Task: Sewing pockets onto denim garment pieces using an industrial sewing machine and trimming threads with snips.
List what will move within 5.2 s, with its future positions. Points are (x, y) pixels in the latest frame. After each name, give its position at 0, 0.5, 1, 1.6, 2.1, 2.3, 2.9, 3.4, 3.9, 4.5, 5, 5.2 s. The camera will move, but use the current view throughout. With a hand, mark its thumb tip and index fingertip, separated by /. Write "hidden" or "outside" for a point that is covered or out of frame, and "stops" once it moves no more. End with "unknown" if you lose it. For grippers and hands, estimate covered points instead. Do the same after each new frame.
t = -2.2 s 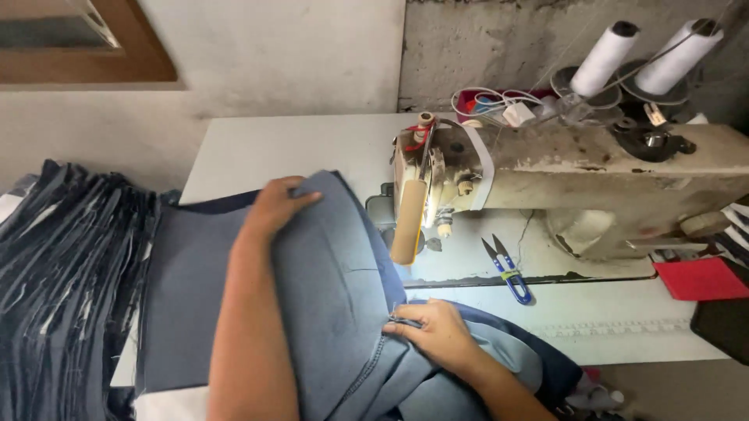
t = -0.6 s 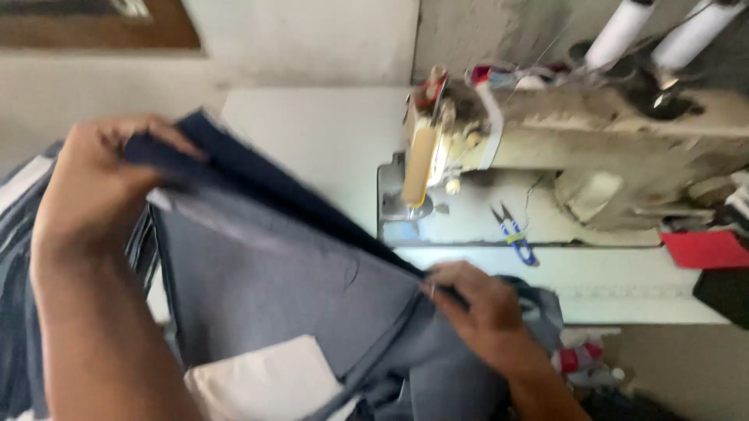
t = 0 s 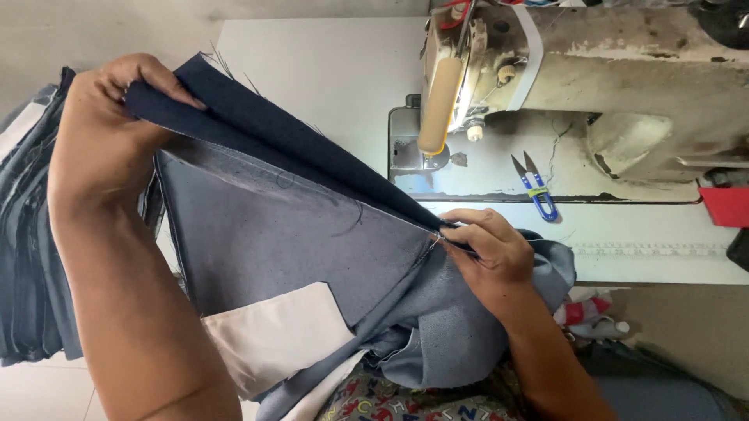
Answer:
denim garment piece with white pockets: (322, 246) (326, 241) (247, 274) (342, 254) (343, 264) (341, 273) (347, 271) (333, 274) (338, 276) (341, 269) (339, 284) (332, 267)
left hand: (193, 117)/(191, 105) (188, 135)/(175, 133) outside/(9, 179) (388, 154)/(390, 148) (399, 150)/(388, 137) (404, 146)/(390, 134) (407, 142)/(394, 137) (422, 206)/(419, 175) (431, 194)/(429, 161) (413, 210)/(417, 175) (267, 234)/(249, 245) (207, 177)/(202, 196)
right hand: (436, 239)/(444, 234) (435, 244)/(450, 251) (383, 328)/(415, 319) (415, 310)/(433, 315) (422, 307)/(439, 312) (422, 305)/(441, 309) (424, 306)/(447, 308) (426, 357)/(452, 364) (433, 345)/(456, 350) (422, 328)/(438, 324) (426, 328)/(423, 315) (444, 329)/(439, 295)

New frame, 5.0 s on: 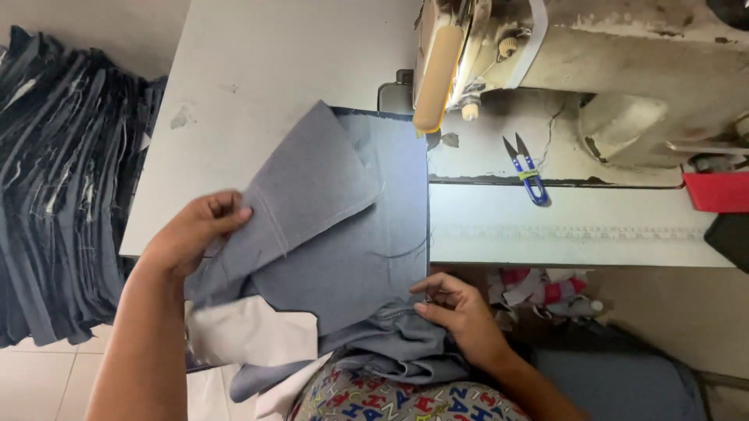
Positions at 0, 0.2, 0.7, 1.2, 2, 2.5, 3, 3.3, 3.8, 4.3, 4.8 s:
denim garment piece with white pockets: (328, 263) (320, 245) (324, 258) (325, 251) (321, 213) (325, 217) (309, 210) (275, 169) (286, 189) (293, 180) (293, 189)
left hand: (251, 211)/(232, 222) (184, 148)/(179, 170) (389, 199)/(398, 168) (406, 222)/(420, 193) (399, 166)/(399, 149) (363, 213)/(347, 174) (98, 224)/(105, 221) (379, 162)/(387, 158) (397, 199)/(410, 193) (420, 199)/(421, 195) (435, 213)/(423, 192)
right hand: (415, 306)/(412, 293) (434, 307)/(429, 274) (421, 307)/(416, 280) (424, 278)/(412, 262) (418, 216)/(404, 208) (420, 186)/(409, 178) (421, 184)/(431, 165) (411, 182)/(429, 166) (463, 251)/(466, 240) (445, 206)/(440, 199) (436, 246)/(437, 249)

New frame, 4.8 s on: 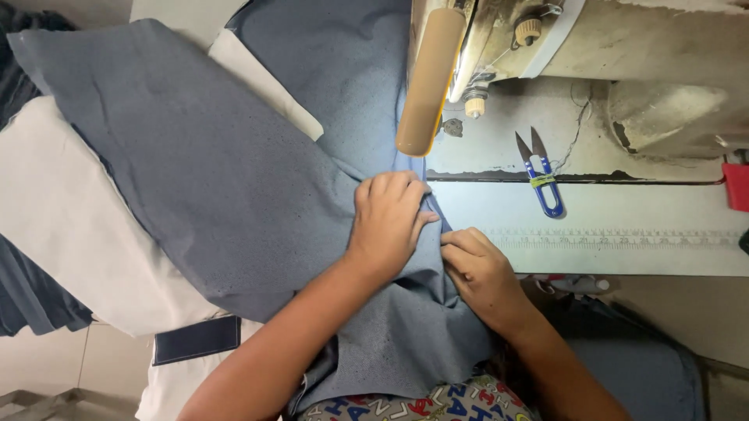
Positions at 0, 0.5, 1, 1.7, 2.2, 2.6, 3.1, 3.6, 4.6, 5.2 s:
denim garment piece with white pockets: (275, 193) (282, 195) (283, 188) (278, 149) (287, 107) (279, 122) (289, 137) (292, 147) (297, 147) (287, 155)
left hand: (437, 218)/(424, 193) (444, 196)/(439, 201) (436, 230)/(441, 204) (412, 191)/(428, 175) (403, 156)/(428, 147) (370, 244)/(361, 191) (405, 320)/(395, 227) (380, 323)/(373, 231) (372, 270)/(415, 245) (401, 238)/(415, 232)
right hand: (437, 256)/(437, 260) (442, 253)/(442, 260) (452, 265)/(449, 261) (463, 251)/(433, 232) (423, 227)/(399, 202) (398, 216)/(389, 203) (392, 224)/(399, 225) (390, 282)/(403, 291) (411, 289)/(393, 274) (399, 276)/(380, 257)

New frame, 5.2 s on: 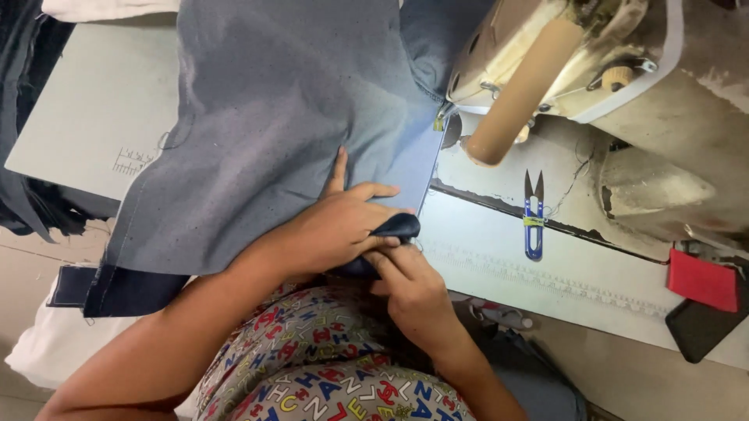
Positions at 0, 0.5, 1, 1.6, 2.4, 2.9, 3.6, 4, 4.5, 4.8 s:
denim garment piece with white pockets: (298, 111) (313, 73) (336, 65) (338, 71) (339, 27) (320, 34) outside (248, 33) (213, 62) (219, 71)
blue thread snips: (534, 218) (534, 218) (534, 218) (534, 218) (534, 218) (529, 203) (533, 213) (435, 164) (453, 179) (419, 210)
left hand: (395, 234)/(408, 232) (400, 206)/(418, 195) (396, 206)/(408, 214) (396, 210)/(407, 209) (398, 180)/(411, 196) (403, 138)/(416, 154) (425, 108)/(421, 74) (408, 167)/(361, 129) (380, 206)/(373, 167) (414, 205)/(394, 211)
right hand: (378, 273)/(367, 248) (370, 253)/(381, 230) (384, 257)/(382, 238) (390, 253)/(384, 231) (410, 222)/(394, 202) (527, 209)/(529, 192) (548, 220)/(547, 218) (428, 178)/(446, 189) (443, 193)/(464, 201) (434, 210)/(423, 221)

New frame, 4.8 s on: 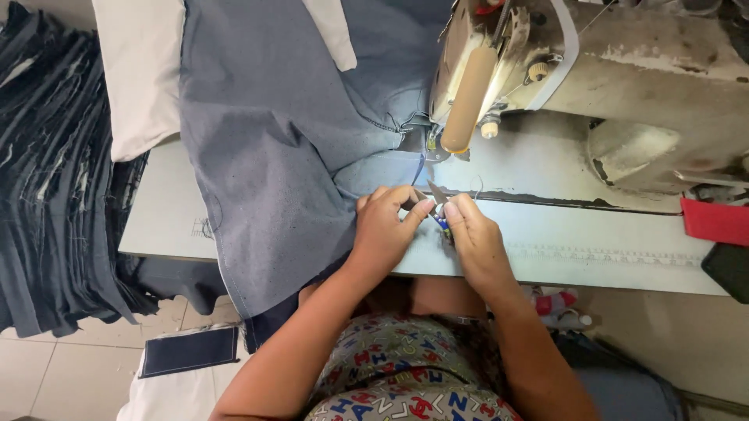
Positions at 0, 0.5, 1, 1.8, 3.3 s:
denim garment piece with white pockets: (287, 129) (287, 118) (284, 129) (284, 129) (330, 152)
blue thread snips: (441, 213) (440, 164) (483, 217) (472, 234) hidden
left hand: (434, 203)/(420, 215) (411, 211)/(393, 176) (478, 254)/(475, 238) (448, 258)/(449, 288) (261, 147)/(261, 118)
right hand: (452, 204)/(446, 218) (436, 175)/(454, 176) (489, 210)/(493, 198) (513, 218)/(482, 206) (334, 23)/(333, 18)

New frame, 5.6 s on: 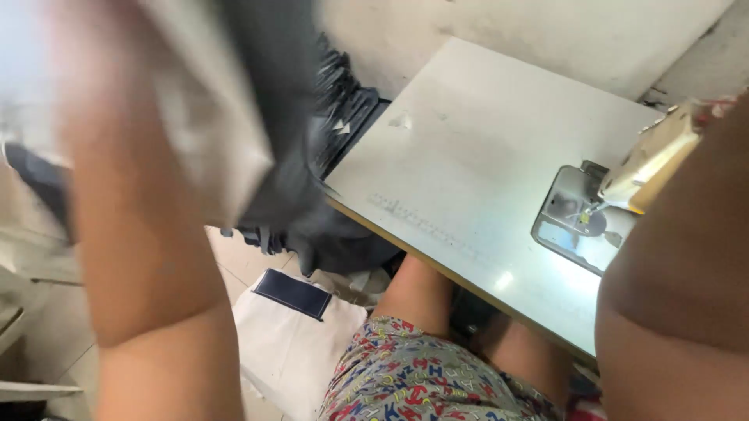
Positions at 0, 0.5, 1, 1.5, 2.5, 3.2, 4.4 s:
denim garment piece with white pockets: (234, 105) (431, 148) (351, 297) (64, 0) hidden hidden hidden
plain blue denim panel: outside outside outside outside outside outside (437, 342)

